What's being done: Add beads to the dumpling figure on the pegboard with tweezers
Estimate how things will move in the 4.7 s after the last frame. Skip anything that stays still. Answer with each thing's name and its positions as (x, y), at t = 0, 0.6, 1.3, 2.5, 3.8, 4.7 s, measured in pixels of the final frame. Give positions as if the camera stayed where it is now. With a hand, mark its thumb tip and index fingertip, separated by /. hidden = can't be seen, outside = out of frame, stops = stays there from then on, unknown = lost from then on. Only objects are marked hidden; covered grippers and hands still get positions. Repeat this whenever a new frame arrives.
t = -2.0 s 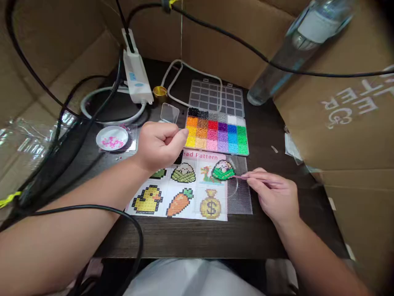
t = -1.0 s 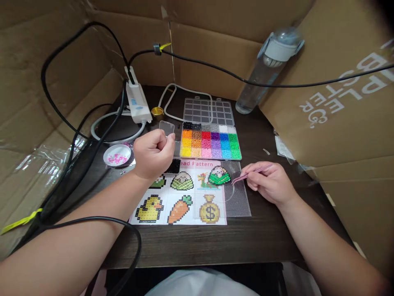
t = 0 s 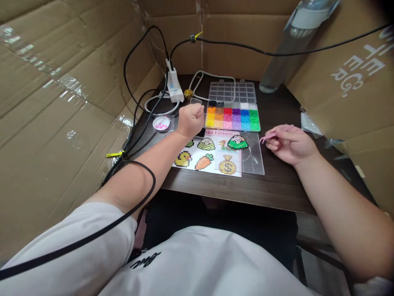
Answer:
pink tweezers: (268, 136) (281, 133) (274, 136) (284, 142) (306, 126) (304, 119)
left hand: (205, 106)/(192, 117) (210, 103)/(189, 116) (237, 133)/(217, 148) (202, 155)/(187, 173) (198, 153)/(179, 168) (189, 148)/(179, 165)
right hand: (272, 130)/(274, 132) (276, 127)/(279, 132) (265, 129)/(274, 134) (283, 138)/(283, 141) (314, 116)/(308, 117) (313, 111)/(306, 112)

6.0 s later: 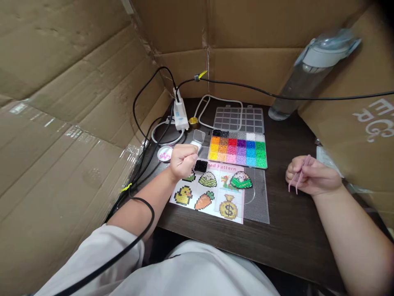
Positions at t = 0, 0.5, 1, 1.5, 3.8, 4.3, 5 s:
pink tweezers: (300, 173) (295, 167) (295, 162) (292, 154) (329, 157) (326, 156) (321, 154)
left hand: (199, 155)/(186, 164) (194, 147)/(181, 156) (188, 145)/(175, 149) (186, 146)/(173, 150) (192, 148)/(176, 153) (191, 150)/(177, 154) (199, 140)/(182, 150)
right hand: (303, 168)/(296, 171) (295, 163)/(291, 165) (295, 153)/(296, 158) (299, 153)/(300, 151) (333, 162)/(345, 157) unknown

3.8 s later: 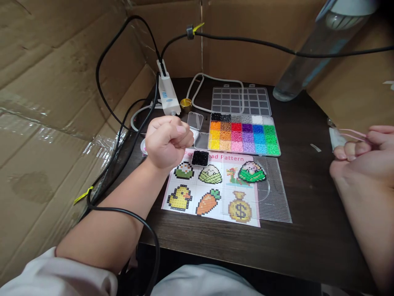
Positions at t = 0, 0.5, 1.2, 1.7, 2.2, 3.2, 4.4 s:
pink tweezers: (356, 136) (351, 135) (344, 134) (339, 130) (341, 130) (321, 133) (250, 138)
left hand: (190, 127)/(165, 140) (188, 133)/(166, 141) (198, 118)/(174, 136) (195, 116)/(172, 135) (194, 117)/(173, 136) (195, 118)/(173, 139) (196, 122)/(177, 141)

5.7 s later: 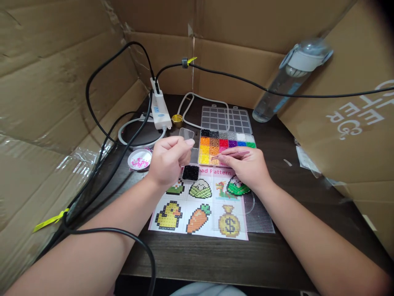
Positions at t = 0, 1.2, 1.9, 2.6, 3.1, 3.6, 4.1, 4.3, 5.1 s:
pink tweezers: (229, 155) (243, 148) (265, 135) (228, 156) (230, 156) (233, 156) (233, 157) (233, 156) (267, 174)
right hand: (217, 156)/(220, 155) (227, 147)/(231, 145) (252, 129)/(257, 131) (216, 158)/(218, 157) (218, 156)/(221, 156) (221, 156)/(223, 157) (219, 157)/(223, 157) (221, 156)/(225, 156) (256, 172)/(259, 172)

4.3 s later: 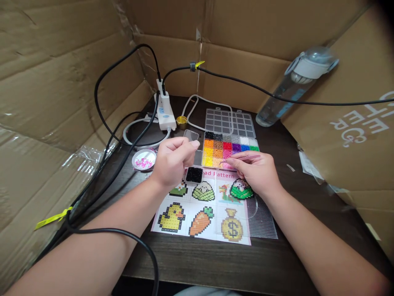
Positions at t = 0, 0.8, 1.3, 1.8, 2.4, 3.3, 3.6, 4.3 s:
pink tweezers: (238, 159) (272, 178) (269, 181) (263, 184) (263, 185) (270, 181) stops
right hand: (226, 159)/(229, 159) (261, 176)/(264, 176) (251, 180)/(254, 179) (246, 182)/(248, 181) (246, 182)/(249, 181) (251, 179)/(254, 177) stops

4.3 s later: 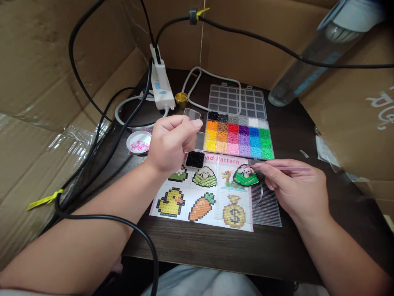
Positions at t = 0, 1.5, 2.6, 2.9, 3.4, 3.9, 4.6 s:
pink tweezers: (279, 168) (270, 170) (270, 170) (269, 169) (269, 170) (270, 169) (262, 133)
right hand: (258, 164)/(261, 162) (250, 168)/(254, 166) (250, 168)/(254, 167) (250, 168)/(253, 166) (250, 168)/(253, 166) (251, 167)/(255, 165) (244, 134)/(244, 133)

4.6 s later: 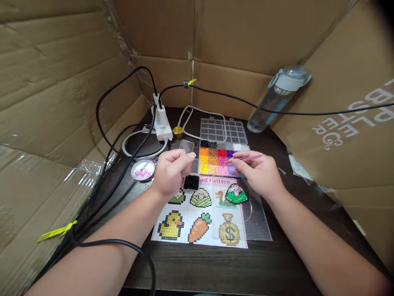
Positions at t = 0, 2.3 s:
pink tweezers: (244, 159) (266, 191)
right hand: (231, 160)/(231, 158) (253, 188)/(251, 189)

